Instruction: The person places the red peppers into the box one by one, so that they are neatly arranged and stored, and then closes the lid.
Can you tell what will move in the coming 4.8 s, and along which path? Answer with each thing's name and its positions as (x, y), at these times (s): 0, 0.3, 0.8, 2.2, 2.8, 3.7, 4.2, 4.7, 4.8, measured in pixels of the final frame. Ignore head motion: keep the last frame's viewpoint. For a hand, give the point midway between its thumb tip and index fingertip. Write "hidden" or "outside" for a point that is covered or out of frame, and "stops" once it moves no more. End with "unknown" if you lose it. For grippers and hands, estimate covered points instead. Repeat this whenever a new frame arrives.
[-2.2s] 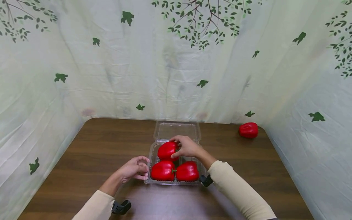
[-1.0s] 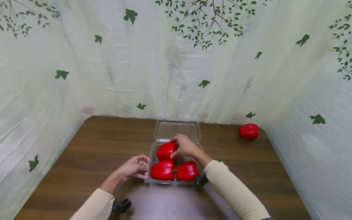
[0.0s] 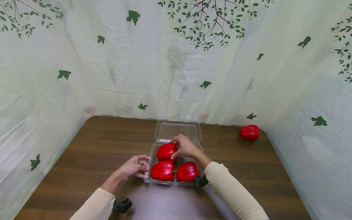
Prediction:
right hand: (165, 150) (165, 150) (164, 149) (165, 150) (165, 149) (203, 127) (230, 123) (246, 130) (246, 131)

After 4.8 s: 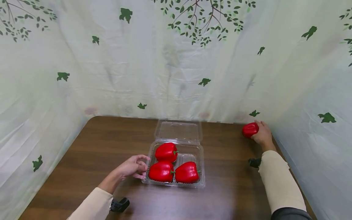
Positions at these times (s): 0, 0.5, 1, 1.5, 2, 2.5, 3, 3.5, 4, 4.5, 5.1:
red bell pepper: (251, 130) (251, 132) (248, 134) (246, 137) (241, 140) (226, 143) (213, 143) (201, 147) (192, 150) (189, 151) (188, 151)
right hand: (248, 130) (249, 132) (245, 133) (243, 136) (238, 139) (226, 140) (214, 141) (201, 145) (191, 147) (186, 148) (184, 148)

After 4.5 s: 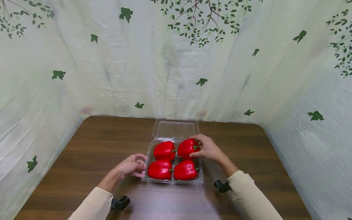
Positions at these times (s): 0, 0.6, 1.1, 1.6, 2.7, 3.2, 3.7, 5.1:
right hand: (185, 147) (182, 147) (182, 147) (182, 150) (183, 151) (183, 150) (184, 149) (195, 128)

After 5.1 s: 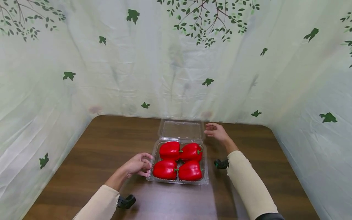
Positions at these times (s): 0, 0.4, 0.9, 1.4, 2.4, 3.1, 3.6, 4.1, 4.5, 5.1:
hinged lid of clear plastic box: (181, 130) (181, 130) (181, 130) (181, 129) (182, 120) (183, 120) (182, 121) (182, 124) (182, 127) (181, 132)
right hand: (200, 129) (200, 128) (199, 129) (198, 128) (200, 123) (204, 117) (204, 116) (203, 118) (202, 122) (201, 133)

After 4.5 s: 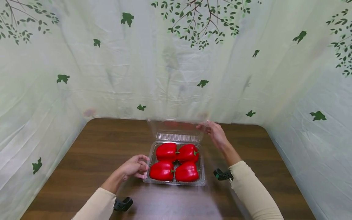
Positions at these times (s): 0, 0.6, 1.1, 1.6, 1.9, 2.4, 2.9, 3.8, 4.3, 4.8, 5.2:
hinged lid of clear plastic box: (177, 128) (176, 133) (175, 143) (175, 150) (175, 154) (175, 158) stops
right hand: (197, 122) (197, 133) (196, 147) (195, 158) (194, 164) (194, 169) (194, 171) unknown

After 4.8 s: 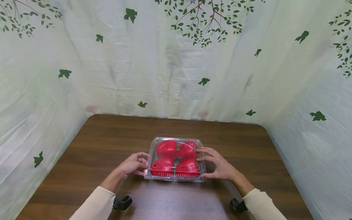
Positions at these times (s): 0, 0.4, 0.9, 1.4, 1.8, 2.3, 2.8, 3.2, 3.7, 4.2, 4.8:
left hand: (144, 160) (144, 160) (144, 160) (144, 160) (144, 160) (144, 160) (144, 160) (144, 160) (144, 160) (144, 167) (144, 167)
right hand: (194, 169) (193, 167) (197, 162) (196, 167) (197, 171) stops

